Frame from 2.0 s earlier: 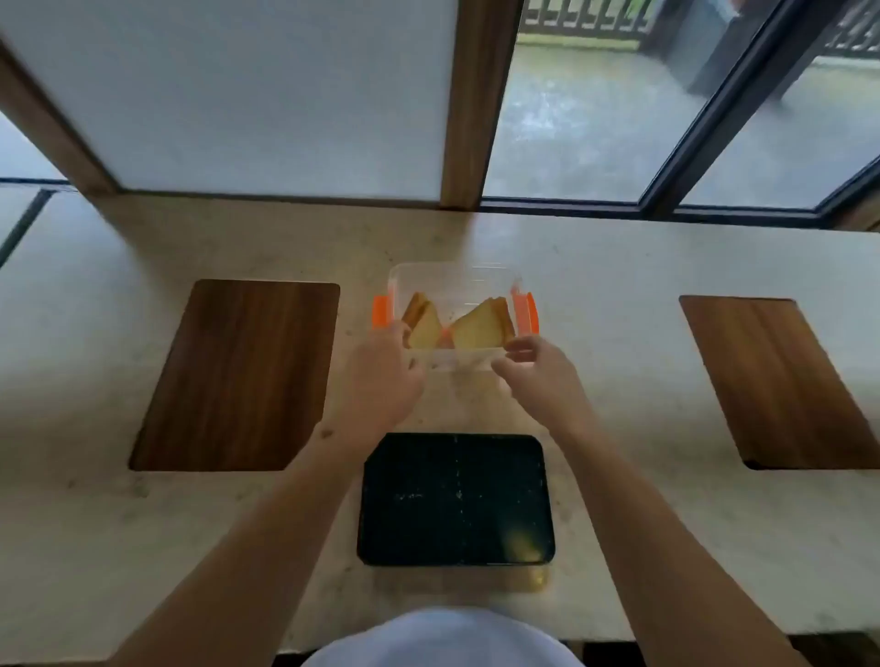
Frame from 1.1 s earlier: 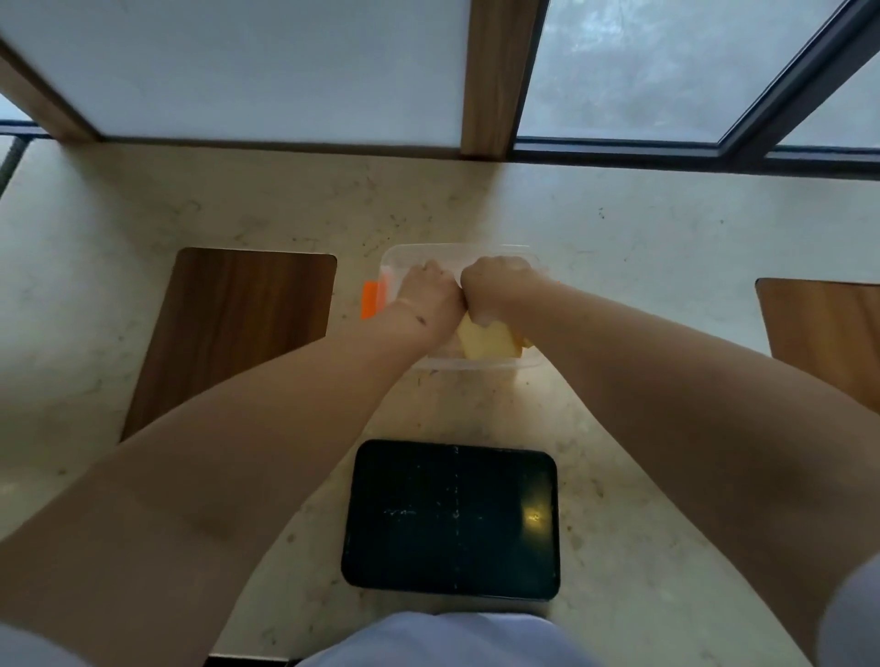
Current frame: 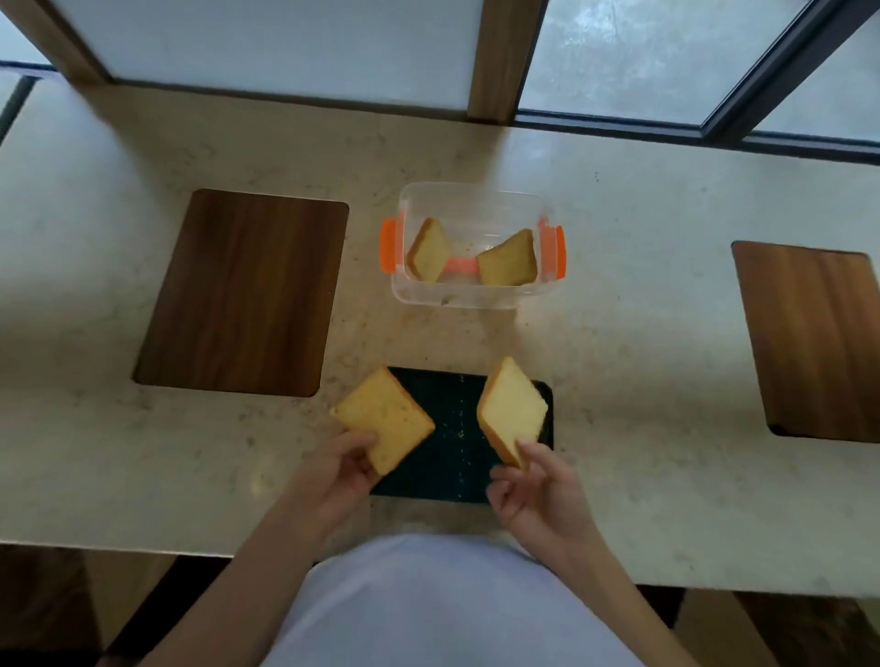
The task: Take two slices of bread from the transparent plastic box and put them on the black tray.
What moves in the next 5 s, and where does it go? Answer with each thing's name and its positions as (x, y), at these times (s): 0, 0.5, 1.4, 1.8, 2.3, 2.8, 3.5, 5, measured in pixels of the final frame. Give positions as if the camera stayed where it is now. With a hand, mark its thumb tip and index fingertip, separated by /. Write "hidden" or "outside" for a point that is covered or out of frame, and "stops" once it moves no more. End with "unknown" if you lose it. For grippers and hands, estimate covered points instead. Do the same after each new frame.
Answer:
slice of bread: (512, 410) (428, 418) (397, 403) (394, 404) (403, 395) stops
slice of bread: (384, 419) (346, 434) (321, 434) (320, 435) (324, 430) (354, 404) (411, 463) (409, 462)
left hand: (380, 437)/(380, 409) (346, 452)/(339, 423) (318, 446)/(309, 422) (320, 445)/(314, 425) (318, 442)/(314, 420) (354, 427)/(351, 401) (373, 469)/(369, 463) (372, 479)/(387, 446)
right hand: (509, 451)/(495, 436) (434, 444)/(444, 444) (383, 428)/(383, 430) (377, 430)/(370, 436) (393, 432)/(384, 444) (396, 409)/(387, 426) (441, 471)/(448, 456) (438, 463)/(420, 438)

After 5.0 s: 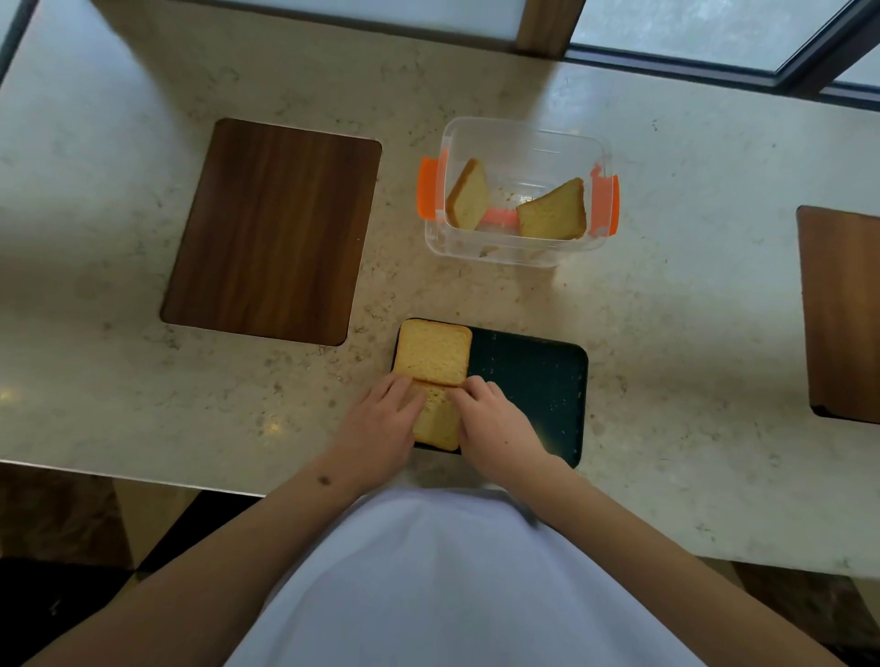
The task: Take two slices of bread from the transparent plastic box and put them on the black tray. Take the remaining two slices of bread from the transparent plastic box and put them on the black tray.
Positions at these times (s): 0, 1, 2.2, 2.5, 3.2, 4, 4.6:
slice of bread: (553, 212) hidden (570, 197) (622, 154) (586, 405) (552, 378) (551, 376)
slice of bread: (467, 194) (467, 194) (514, 145) (532, 126) (493, 375) (458, 355) (468, 377)
left hand: (400, 430)/(416, 399) (514, 230)/(515, 213) (515, 160)/(531, 169) (525, 112)/(508, 85) (481, 372)/(467, 365) (440, 352)/(434, 344) (450, 372)/(444, 367)
right hand: (467, 419)/(449, 393) (550, 202)/(532, 196) (561, 169)/(568, 169) (642, 132)/(643, 123) (609, 407)/(598, 398) (564, 391)/(560, 389) (560, 403)/(557, 402)

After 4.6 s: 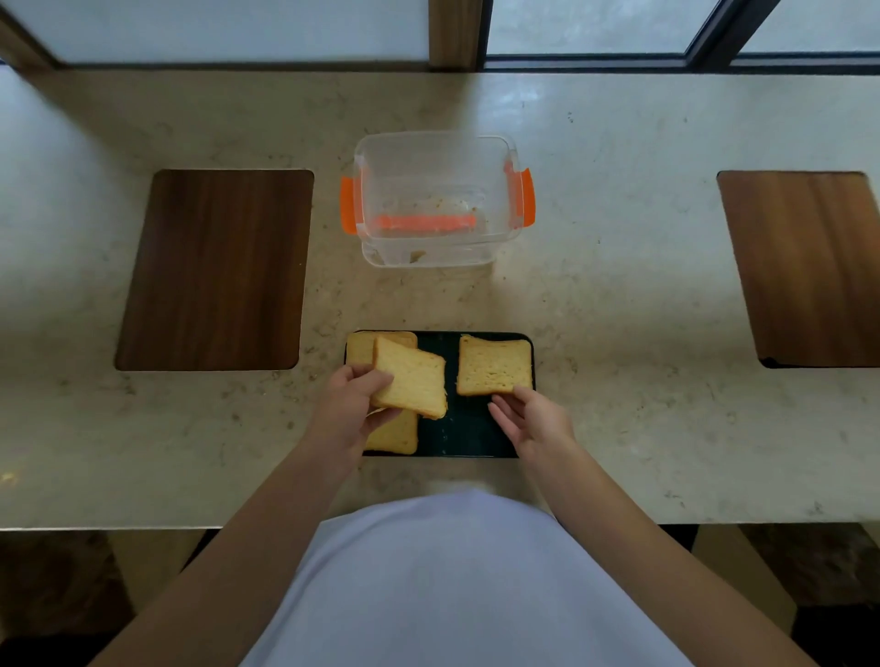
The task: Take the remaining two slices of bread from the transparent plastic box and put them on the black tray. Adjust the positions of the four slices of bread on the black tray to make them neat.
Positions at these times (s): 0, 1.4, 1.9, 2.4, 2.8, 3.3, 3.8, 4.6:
slice of bread: (410, 378) (491, 427) (497, 426) (496, 424) (495, 424) (494, 415) (495, 415) (500, 408)
left hand: (389, 376)/(385, 371) (463, 430)/(451, 417) (462, 440)/(456, 413) (469, 451)/(455, 408) (478, 450)/(456, 410) (485, 446)/(455, 404) (474, 415)/(447, 382) (389, 373)/(379, 342)
right hand: (509, 391)/(507, 390) (516, 424)/(520, 425) (517, 446)/(532, 427) (519, 448)/(529, 421) (524, 434)/(525, 414) (523, 418)/(525, 405) (518, 404)/(528, 378) (434, 376)/(442, 351)

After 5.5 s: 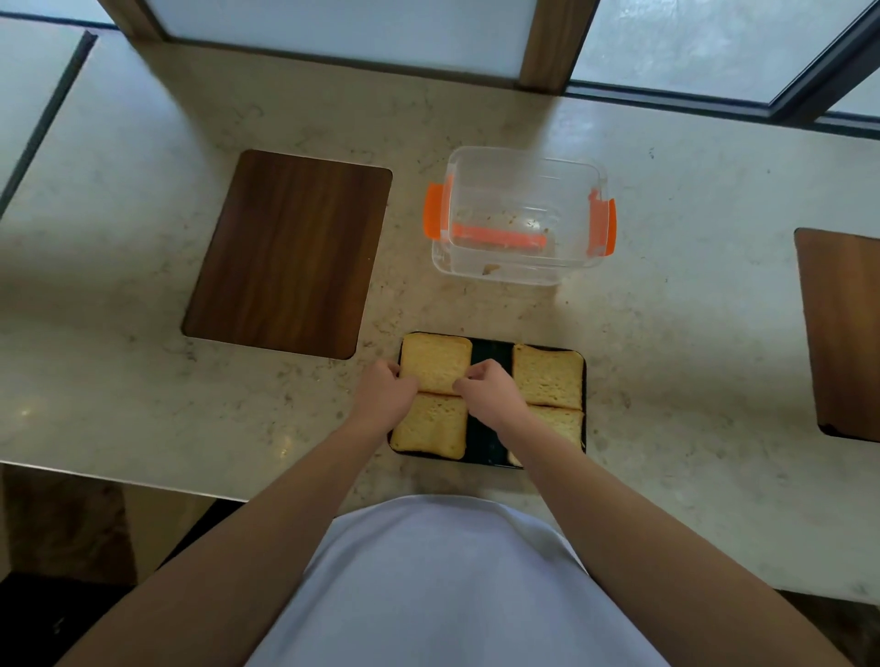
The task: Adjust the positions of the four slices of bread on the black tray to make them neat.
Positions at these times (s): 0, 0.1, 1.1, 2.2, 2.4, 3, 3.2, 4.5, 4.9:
slice of bread: (430, 426) (430, 426) (430, 426) (430, 426) (441, 426) (448, 429) (451, 428) (462, 427) (482, 425)
left hand: (413, 378)/(400, 368) (415, 377)/(402, 366) (430, 372)/(418, 364) (425, 395)/(412, 371) (422, 413)/(410, 391) (427, 408)/(410, 388) (434, 408)/(415, 388) (436, 401)/(433, 403) (482, 384)/(465, 354)
right hand: (456, 380)/(467, 372) (457, 380)/(470, 369) (474, 380)/(487, 367) (469, 407)/(492, 388) (468, 429)/(483, 411) (464, 432)/(475, 418) (467, 432)/(478, 418) (470, 408)/(483, 385) (523, 388)/(537, 372)

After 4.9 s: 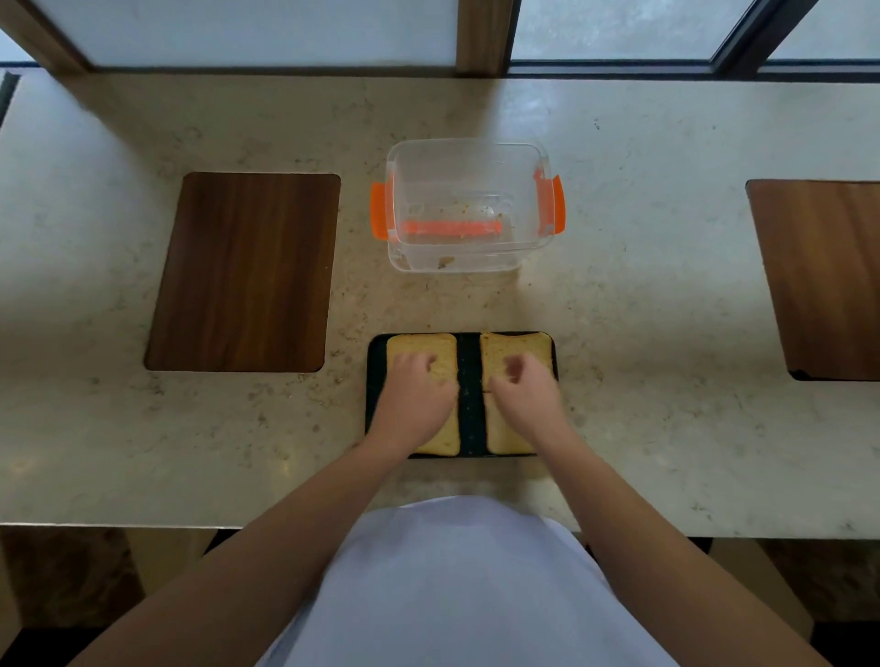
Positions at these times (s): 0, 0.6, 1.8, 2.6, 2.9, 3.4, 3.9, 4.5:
slice of bread: (507, 429) (507, 429) (527, 422) (513, 423) stops
left hand: (449, 378)/(431, 350) (508, 366)/(485, 359) (500, 424)/(474, 403) (494, 413)/(470, 406) (494, 415)/(482, 418) (495, 416)/(482, 424) (500, 386)/(465, 371) (492, 396)/(472, 380)
right hand: (493, 377)/(506, 358) (530, 368)/(552, 356) (547, 417)/(557, 400) (533, 419)/(545, 401) (527, 421)/(534, 407) (528, 417)/(539, 400) (525, 390)/(534, 379) (521, 390)/(533, 376)

